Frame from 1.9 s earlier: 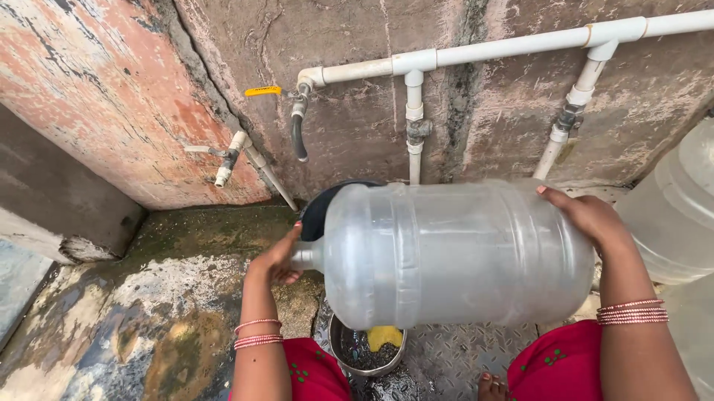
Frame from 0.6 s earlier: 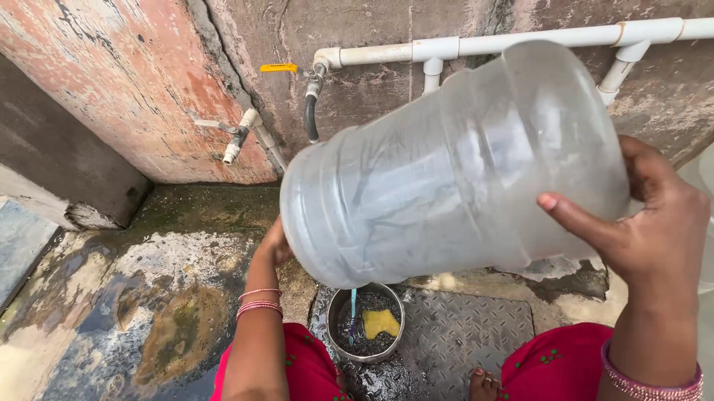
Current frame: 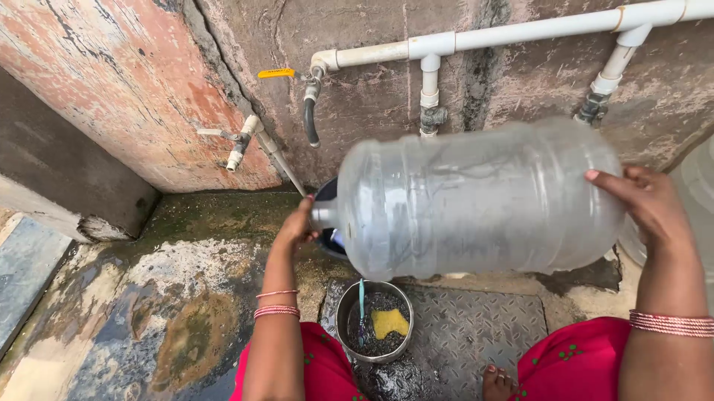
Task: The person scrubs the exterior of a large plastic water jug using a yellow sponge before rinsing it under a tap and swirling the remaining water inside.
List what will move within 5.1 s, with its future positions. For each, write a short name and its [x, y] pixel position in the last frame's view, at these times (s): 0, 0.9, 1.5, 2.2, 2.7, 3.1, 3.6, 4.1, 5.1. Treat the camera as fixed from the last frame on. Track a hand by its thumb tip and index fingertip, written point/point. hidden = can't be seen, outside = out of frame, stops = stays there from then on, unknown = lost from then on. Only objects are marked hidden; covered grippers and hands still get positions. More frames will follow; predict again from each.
large clear plastic water jug: [474, 200] [466, 247] [483, 149] [474, 150] [487, 146] [460, 209] [476, 139] [460, 240] [444, 217]
left hand: [309, 198]/[320, 216] [311, 203]/[319, 233] [275, 176]/[287, 168] [281, 177]/[266, 149] [283, 172]/[304, 173] [302, 188]/[309, 209] [252, 177]/[261, 160] [306, 209]/[314, 225] [272, 184]/[286, 198]
right hand: [596, 174]/[606, 171] [566, 186]/[584, 208] [703, 169]/[672, 129] [639, 166]/[607, 157] [665, 163]/[636, 147] [576, 176]/[586, 185] [707, 169]/[666, 124] [561, 193]/[581, 210] [568, 178]/[560, 195]

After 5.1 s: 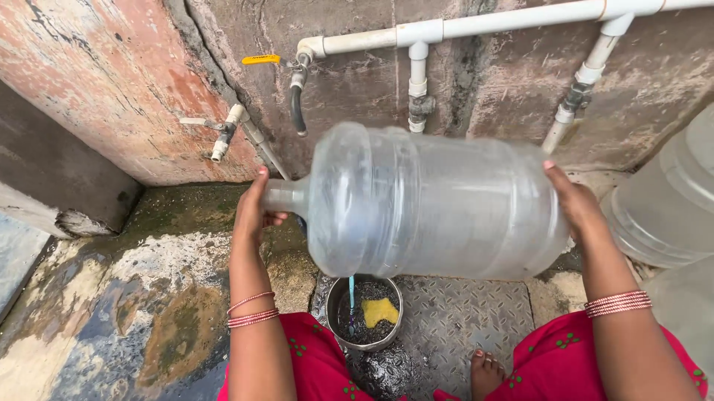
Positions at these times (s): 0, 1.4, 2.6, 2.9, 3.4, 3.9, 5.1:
large clear plastic water jug: [433, 205] [464, 138] [496, 103] [480, 133] [448, 200] [470, 128] [483, 138]
left hand: [262, 172]/[276, 187] [268, 185]/[271, 173] [244, 170]/[242, 138] [257, 166]/[269, 160] [289, 195]/[286, 199] [249, 177]/[252, 161] [287, 176]/[303, 177]
right hand: [553, 167]/[545, 184] [615, 168]/[618, 135] [709, 171]/[641, 147] [691, 166]/[665, 123] [574, 173]/[577, 178] [675, 151]/[640, 106] [679, 145]/[656, 142]

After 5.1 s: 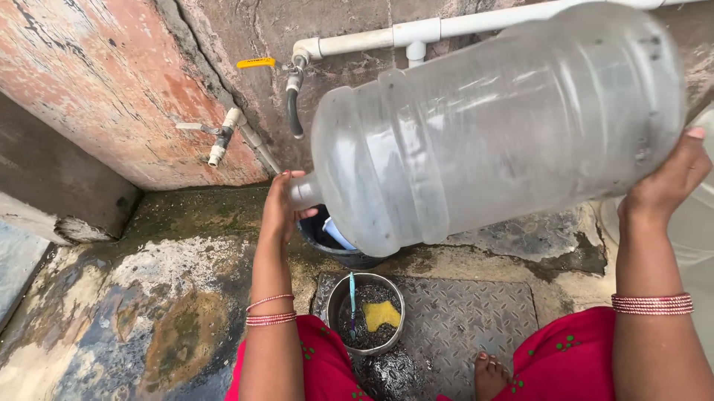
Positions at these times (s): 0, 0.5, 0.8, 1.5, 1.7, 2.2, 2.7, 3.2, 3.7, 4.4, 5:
large clear plastic water jug: [485, 134] [473, 137] [483, 128] [455, 214] [493, 108] [468, 152] [451, 149] [483, 126] [447, 210] [488, 132] [463, 117]
left hand: [288, 175]/[304, 175] [274, 175]/[273, 166] [274, 167]/[276, 155] [298, 188]/[305, 215] [266, 177]/[264, 155] [265, 169]/[285, 177] [261, 183]/[255, 162] [251, 169]/[264, 154] [290, 188]/[296, 197] [268, 167]/[292, 170] [245, 182]/[249, 159]
right hand: [687, 138]/[663, 135] [650, 135]/[629, 137] [678, 142]/[638, 117] [566, 170]/[577, 185] [678, 166]/[650, 151] [643, 151]/[613, 139] [626, 159]/[604, 147] [691, 157]/[641, 116] [557, 172]/[560, 188] [692, 153]/[646, 126] [642, 160]/[618, 143]

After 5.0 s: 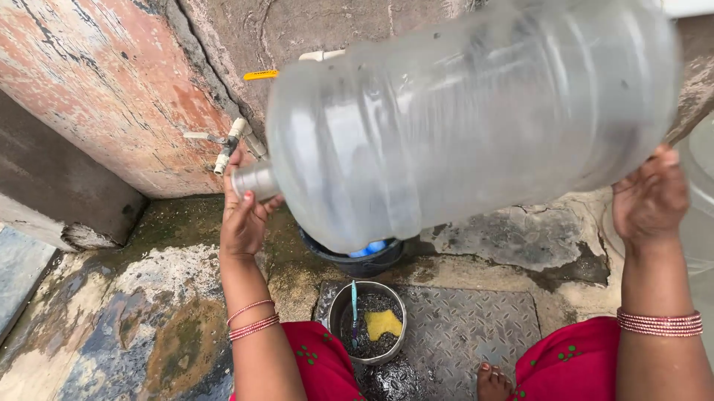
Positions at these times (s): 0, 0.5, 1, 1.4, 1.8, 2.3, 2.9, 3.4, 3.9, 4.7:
large clear plastic water jug: [463, 123] [466, 134] [447, 189] [469, 200] [441, 176] [465, 216] [493, 134] [460, 230] [491, 134] [491, 93]
left hand: [249, 190]/[254, 168] [239, 178]/[261, 168] [302, 159]/[283, 142] [297, 175]/[299, 180] [297, 182]/[318, 196] [308, 182]/[309, 198] [260, 164]/[279, 155] [310, 194]/[315, 227] [279, 178]/[285, 159] [270, 181]/[257, 150]
right hand: [647, 163]/[622, 146] [689, 151]/[655, 115] [573, 172]/[571, 174] [593, 173]/[599, 186] [533, 256]/[621, 147] [572, 178]/[590, 189] [695, 145]/[652, 107] [563, 176]/[571, 193] [710, 165]/[671, 130] [703, 156]/[661, 139]

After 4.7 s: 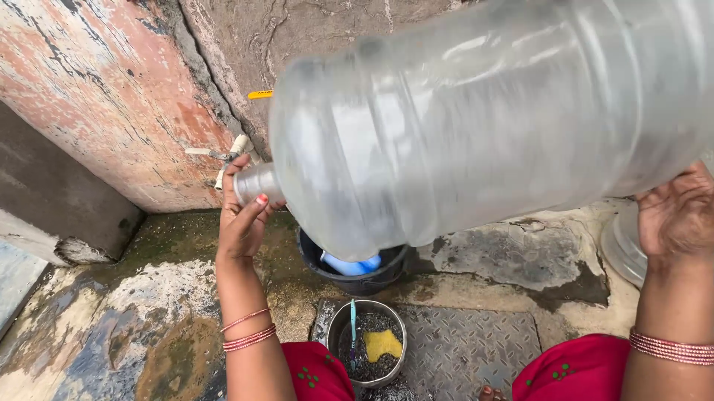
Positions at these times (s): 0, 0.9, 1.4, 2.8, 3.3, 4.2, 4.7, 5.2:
large clear plastic water jug: [485, 117] [446, 212] [481, 153] [452, 243] [475, 144] [457, 174] [469, 177] [454, 213]
left hand: [265, 196]/[253, 165] [299, 212]/[288, 215] [260, 194]/[269, 176] [292, 205]/[303, 225] [226, 203]/[251, 180] [271, 203]/[272, 185] [271, 189]/[293, 194] [289, 205]/[286, 204]
right hand: [686, 184]/[646, 165] [586, 194]/[585, 209] [702, 193]/[667, 146] [569, 198]/[567, 210] [707, 188]/[654, 151] [633, 195]/[605, 187] [667, 186]/[633, 162] [588, 197]/[578, 200]

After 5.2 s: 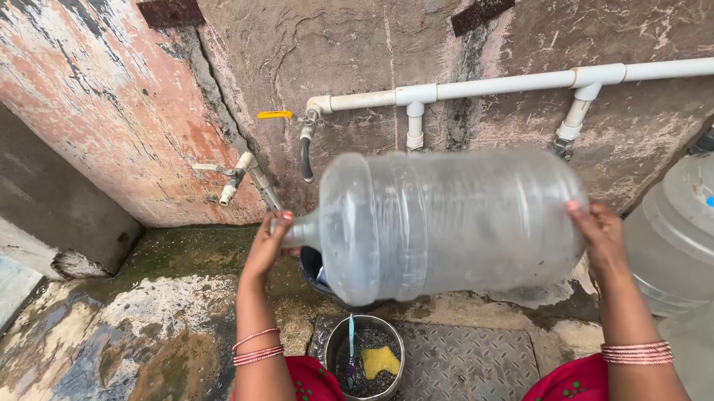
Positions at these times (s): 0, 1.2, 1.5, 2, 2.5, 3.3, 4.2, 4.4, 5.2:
large clear plastic water jug: [448, 225] [478, 171] [461, 197] [446, 236] [472, 183] [476, 178] [468, 192] [446, 194] [458, 188]
left hand: [291, 218]/[287, 218] [266, 208]/[275, 195] [270, 209]/[289, 205] [291, 222]/[295, 228] [275, 208]/[284, 198] [283, 211]/[284, 195] [266, 211]/[275, 201] [264, 210]/[279, 206] [257, 207]/[270, 191]
right hand: [574, 209]/[566, 212] [682, 218]/[641, 177] [643, 206]/[619, 183] [564, 212]/[567, 219] [665, 192]/[636, 172] [676, 195]/[634, 163] [660, 197]/[614, 171] [635, 197]/[591, 178] [658, 208]/[624, 177]

